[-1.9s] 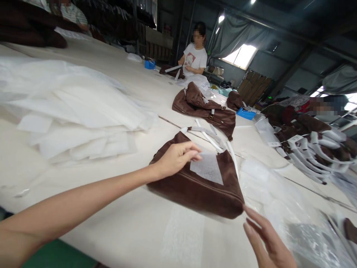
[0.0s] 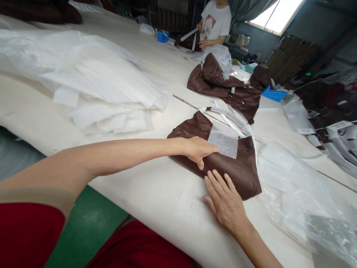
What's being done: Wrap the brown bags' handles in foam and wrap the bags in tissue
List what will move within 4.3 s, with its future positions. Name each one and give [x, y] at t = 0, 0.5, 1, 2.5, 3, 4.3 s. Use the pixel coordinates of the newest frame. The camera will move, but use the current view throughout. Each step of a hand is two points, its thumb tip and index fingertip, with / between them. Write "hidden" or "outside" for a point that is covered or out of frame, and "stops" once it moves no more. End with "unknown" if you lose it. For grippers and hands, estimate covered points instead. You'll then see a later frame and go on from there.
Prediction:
brown leather handbag: [216, 156] [212, 150] [212, 149] [213, 150] [210, 144] [211, 158]
left hand: [202, 167]/[214, 156] [202, 164]/[210, 154] [201, 157]/[206, 154] [178, 154]/[179, 158] [195, 170]/[211, 169] [190, 189]/[207, 182]
right hand: [209, 194]/[206, 179] [231, 180]/[241, 161] [235, 175]/[236, 179] [240, 186]/[226, 177] [240, 185]/[232, 170] [215, 195]/[212, 183]

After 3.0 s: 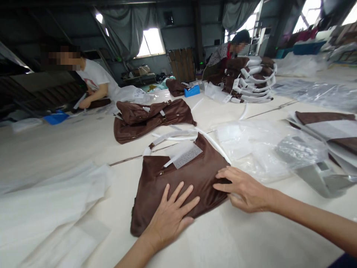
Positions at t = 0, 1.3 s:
brown leather handbag: [178, 182] [190, 192]
left hand: [190, 218]/[200, 201] [198, 250]/[205, 221]
right hand: [227, 192]/[210, 187] [222, 224]/[210, 215]

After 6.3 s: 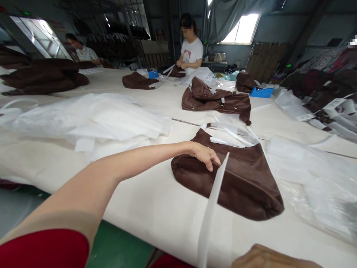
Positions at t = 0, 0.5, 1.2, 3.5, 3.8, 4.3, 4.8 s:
brown leather handbag: [230, 175] [227, 170] [233, 161] hidden [218, 160] stops
white foam sheet: hidden [161, 212] [206, 183] [237, 202] [237, 202] [228, 198] [219, 194]
white foam tube: hidden hidden hidden [297, 118] [293, 122] [209, 187] hidden
left hand: [210, 172]/[217, 174] [212, 172]/[217, 175] [225, 173]/[220, 174] unknown

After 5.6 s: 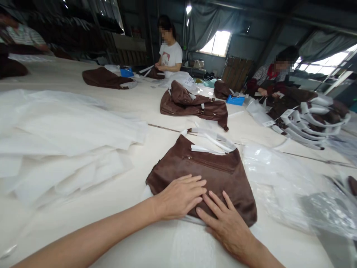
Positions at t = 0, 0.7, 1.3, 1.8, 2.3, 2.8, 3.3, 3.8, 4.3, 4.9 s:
white tissue strip: [208, 134] [206, 134] [210, 130] [201, 176] [203, 176] [204, 177] [205, 179] [206, 181] [208, 180] [206, 182]
left hand: [197, 206]/[206, 196] [198, 200]/[207, 193] [198, 209]/[208, 192] [202, 210]/[208, 193] [190, 202]/[206, 196] [182, 214]/[204, 197] [181, 213]/[205, 198] [182, 212]/[206, 200] [175, 217]/[207, 203] [185, 217]/[203, 201]
right hand: [208, 228]/[197, 212] [209, 132]/[211, 134] [216, 131]/[217, 130] [215, 189]/[204, 187] [214, 200]/[205, 197] outside/[212, 248] [214, 266]/[204, 239] [207, 262]/[191, 250] [211, 220]/[205, 226] [209, 202]/[208, 205]

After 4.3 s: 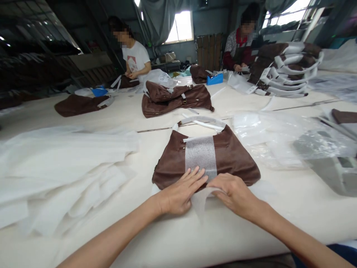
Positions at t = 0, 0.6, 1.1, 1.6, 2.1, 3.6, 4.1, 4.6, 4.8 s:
piece of clear tape: hidden hidden hidden hidden hidden hidden outside outside [301, 190]
left hand: [185, 200]/[207, 177] [193, 196]/[204, 177] [194, 181]/[193, 184] [192, 171]/[188, 173] [213, 197]/[211, 175] unknown
right hand: [211, 188]/[208, 195] [208, 175]/[209, 179] [209, 171]/[218, 179] [208, 170]/[216, 176] [209, 167]/[216, 176] outside outside outside [320, 222]/[346, 251]

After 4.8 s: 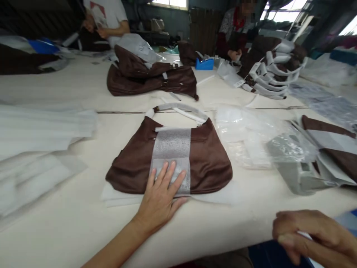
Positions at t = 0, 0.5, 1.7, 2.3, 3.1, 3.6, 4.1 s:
piece of clear tape: [266, 194] [177, 156] [178, 157] [178, 154] [178, 154] [178, 154] hidden
piece of clear tape: hidden hidden hidden hidden [324, 167] [327, 201] hidden
left hand: [185, 195]/[184, 172] [188, 200]/[185, 174] [189, 202]/[185, 175] unknown
right hand: [282, 238]/[298, 264] [184, 161]/[188, 163] [180, 151]/[188, 143] [281, 171]/[275, 172] [331, 158]/[324, 163] [326, 197]/[332, 212] unknown

